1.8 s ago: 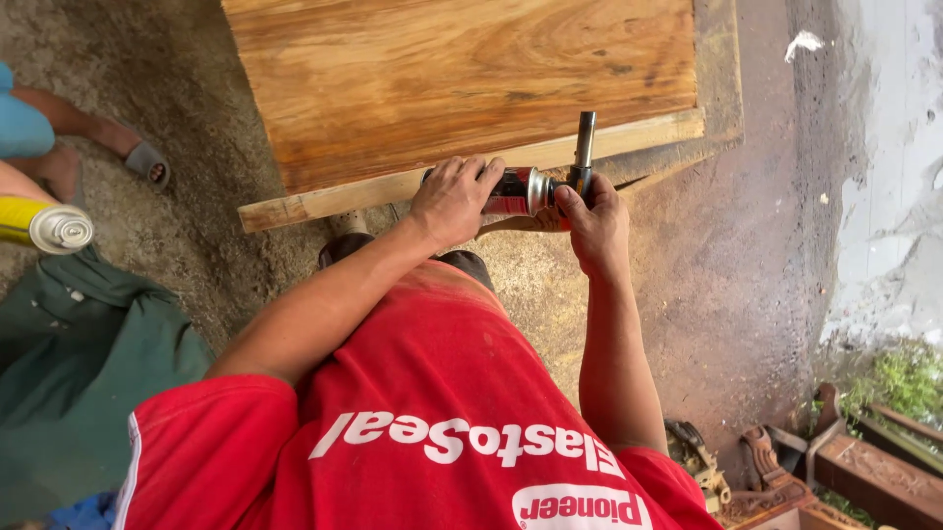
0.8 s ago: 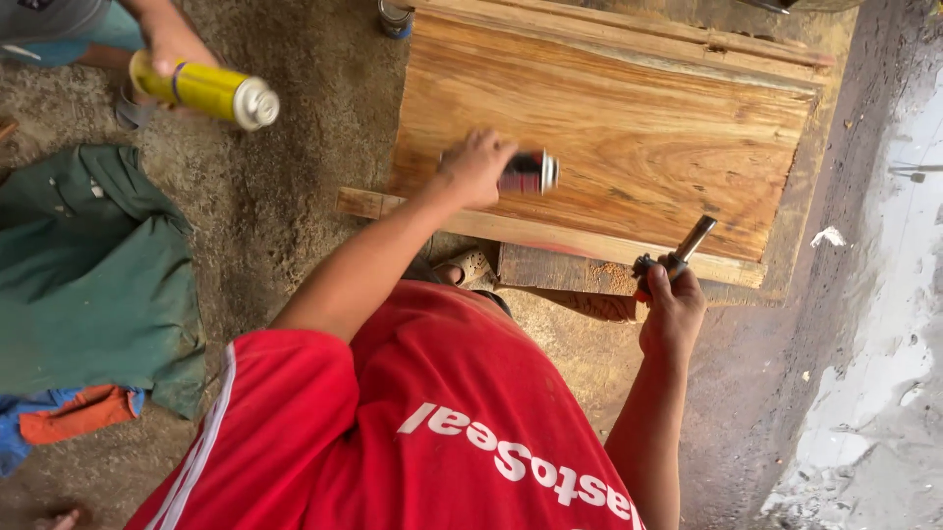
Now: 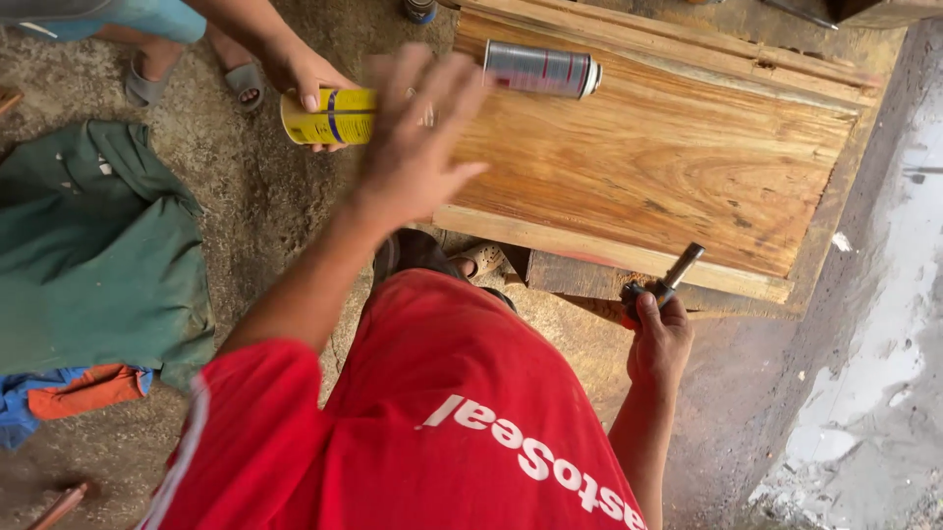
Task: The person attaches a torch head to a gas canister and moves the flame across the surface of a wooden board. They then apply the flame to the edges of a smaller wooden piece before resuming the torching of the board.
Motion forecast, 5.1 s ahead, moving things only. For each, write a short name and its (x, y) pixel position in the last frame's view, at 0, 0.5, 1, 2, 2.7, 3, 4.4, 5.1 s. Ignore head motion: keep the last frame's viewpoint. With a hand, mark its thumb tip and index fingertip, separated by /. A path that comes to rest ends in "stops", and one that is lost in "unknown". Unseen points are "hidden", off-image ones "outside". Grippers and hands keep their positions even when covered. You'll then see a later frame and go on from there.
black torch head with orange knob: (660, 290) (617, 253) (615, 233) (600, 229) (592, 230) (604, 230) (646, 222) (669, 212)
yellow gas canister: (342, 116) (450, 150) (506, 218) (517, 227) (514, 231) (530, 223) (576, 291) (593, 294)
left hand: (484, 171)/(484, 77) (435, 172)/(430, 119) (495, 257)/(508, 188) (495, 249)/(522, 200) (488, 253)/(524, 200) (497, 242)/(528, 196) (587, 234)/(612, 197) (649, 201)/(612, 195)
right hand: (649, 295)/(650, 286) (604, 263)/(602, 248) (601, 255)/(604, 227) (578, 242)/(582, 232) (571, 246)/(572, 239) (582, 243)/(583, 234) (586, 226)/(677, 215) (625, 207)/(691, 193)

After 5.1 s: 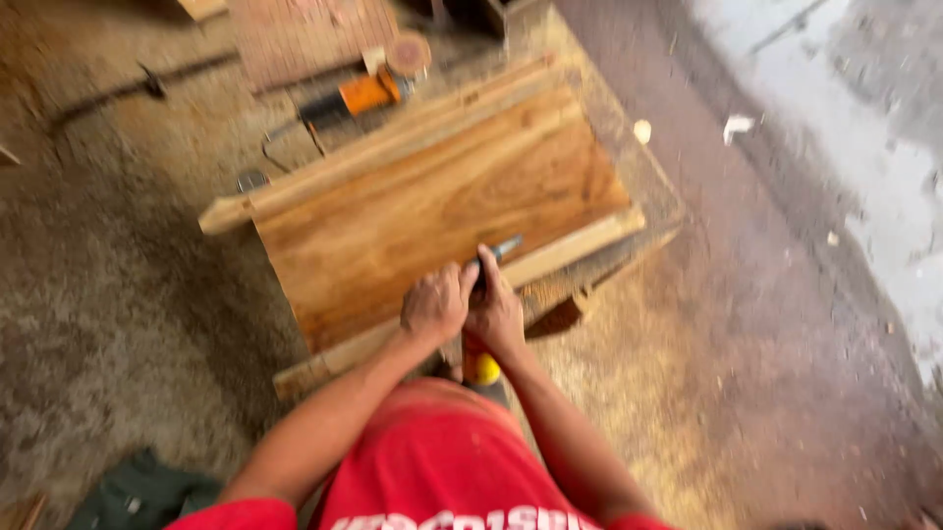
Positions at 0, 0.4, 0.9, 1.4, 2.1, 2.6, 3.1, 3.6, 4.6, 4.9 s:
black torch head with orange knob: (486, 265) (489, 271) (491, 271) (495, 270) (507, 256) (585, 253) (589, 242) (603, 215) (522, 105) (517, 160)
yellow gas canister: (480, 358) (488, 355) (493, 353) (499, 353) (493, 324) (550, 314) (554, 304) (564, 278) (506, 179) (500, 231)
left hand: (472, 269)/(456, 283) (473, 293)/(479, 267) (475, 292)/(483, 267) (491, 288)/(473, 287) (489, 349)/(476, 301) (488, 292)/(483, 255) (401, 252)/(390, 217) stops
right hand: (460, 286)/(484, 246) (462, 307)/(490, 253) (468, 312)/(492, 254) (471, 298)/(496, 253) (479, 287)/(519, 230) (536, 291)/(572, 276) (543, 282)/(577, 267) (553, 255)/(591, 241) (490, 158)/(519, 139) (483, 212)/(511, 190)

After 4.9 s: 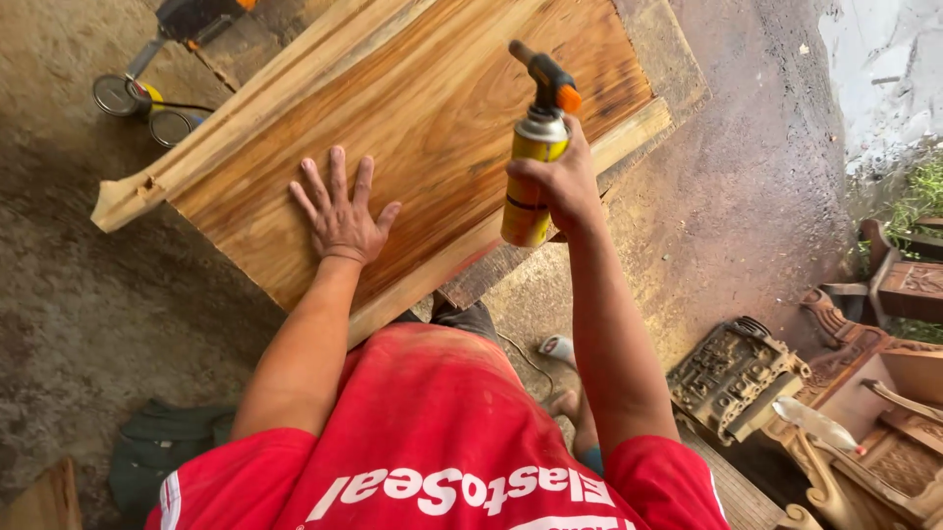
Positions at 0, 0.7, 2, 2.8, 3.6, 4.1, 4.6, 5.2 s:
black torch head with orange knob: (548, 78) (532, 226) (456, 280) (415, 302) (398, 292) (444, 282) (471, 257) (511, 228)
yellow gas canister: (532, 183) (516, 305) (482, 348) (470, 347) (461, 328) (496, 331) (516, 315) (544, 295)
left hand: (396, 204)/(366, 154) (397, 200)/(355, 153) (324, 265)/(279, 227) (347, 345)/(337, 325) (353, 351)/(344, 337) (339, 340)/(323, 336) (331, 345)/(315, 342) (330, 346)/(314, 343)
right hand: (511, 164)/(538, 118) (496, 291)/(525, 255) (458, 349)/(472, 306) (451, 360)/(443, 311) (442, 342)/(426, 295) (475, 340)/(471, 289) (492, 321)/(497, 274) (519, 296)/(532, 251)

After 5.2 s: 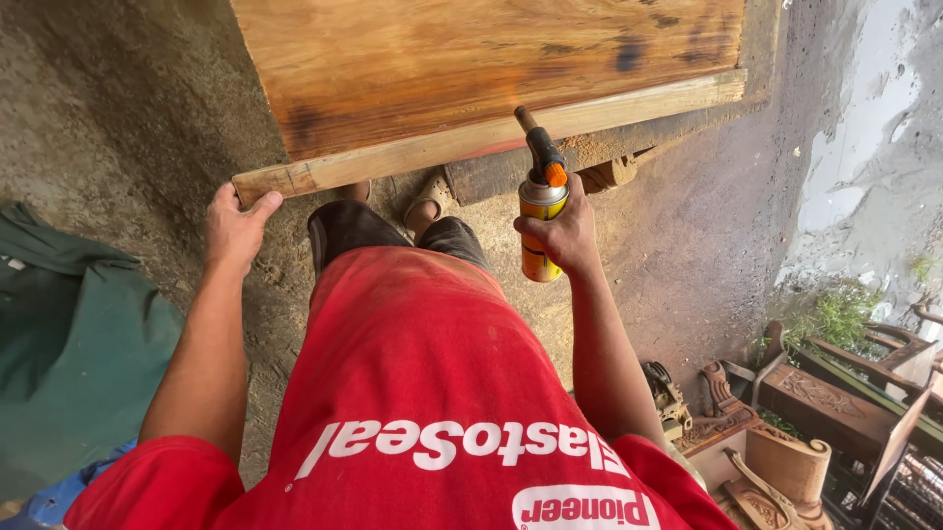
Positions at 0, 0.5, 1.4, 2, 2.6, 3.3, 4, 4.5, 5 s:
black torch head with orange knob: (542, 149) (597, 130) (718, 92) outside outside outside outside outside (772, 71)
yellow gas canister: (542, 231) (578, 216) (658, 177) (676, 90) (685, 16) outside outside (716, 87) (703, 155)
left hand: (278, 197)/(258, 187) (337, 146)/(275, 100) (431, 137)/(384, 75) (452, 32)/outside (450, 40)/outside (447, 37)/outside (448, 36)/outside (455, 74)/outside (445, 87)/outside
right hand: (519, 222)/(548, 184) (558, 200)/(593, 165) (648, 151)/(690, 130) (671, 58)/(710, 29) outside outside outside (718, 53)/(752, 27) (700, 126)/(736, 107)

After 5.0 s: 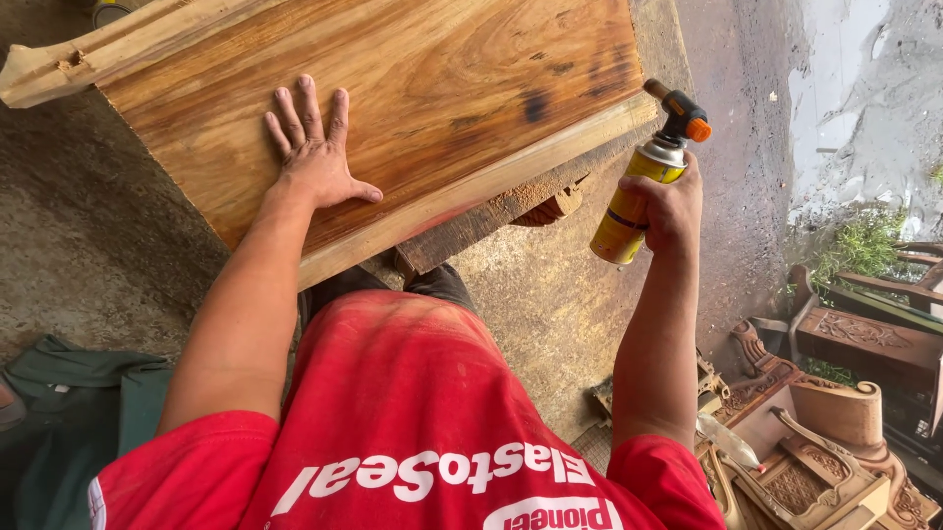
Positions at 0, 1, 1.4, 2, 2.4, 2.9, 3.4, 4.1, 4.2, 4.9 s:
black torch head with orange knob: (679, 113) (621, 141) (667, 119) (661, 59) (639, 27) (573, 6) (522, 6) outside outside outside
yellow gas canister: (637, 203) (588, 229) (620, 210) (615, 162) (598, 140) (554, 128) (519, 129) (478, 119) (473, 113) (525, 72)
right hand: (625, 181)/(657, 149) (570, 209)/(602, 179) (609, 181)/(643, 159) (603, 134)/(637, 105) (585, 111)/(616, 78) (531, 104)/(560, 61) (491, 108)/(518, 64) (445, 101)/(471, 54) (442, 96)/(466, 48) (506, 41)/outside

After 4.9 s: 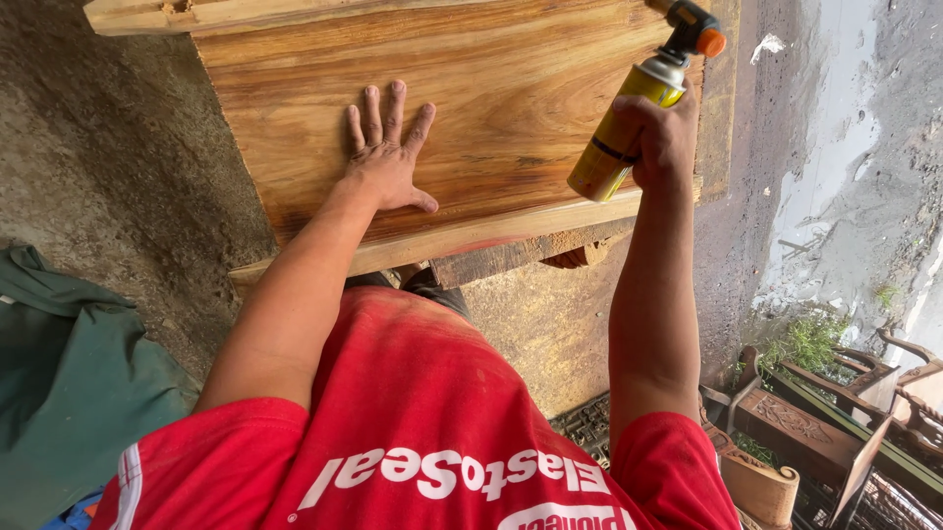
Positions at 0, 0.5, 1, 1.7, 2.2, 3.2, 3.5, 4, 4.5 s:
black torch head with orange knob: (690, 25) (535, 82) (517, 72) (461, 109) (463, 135) (348, 151) (363, 145) (365, 179) (367, 221)
yellow gas canister: (625, 130) (514, 187) (497, 179) (468, 213) (475, 233) (402, 240) (411, 235) (410, 257) (401, 279)
left hand: (434, 211)/(429, 102) (457, 216)/(432, 151) (442, 258)/(433, 201) (338, 236)/(329, 224) (337, 262)/(319, 270) (399, 312)/(372, 287) (395, 312)/(371, 286) (388, 301)/(345, 247) (356, 286)/(332, 254)
right hand: (622, 99)/(650, 71) (498, 170)/(519, 123) (476, 162)/(500, 118) (444, 200)/(459, 154) (452, 220)/(466, 172) (372, 240)/(376, 185) (379, 236)/(388, 180) (382, 261)/(394, 207) (380, 286)/(396, 236)

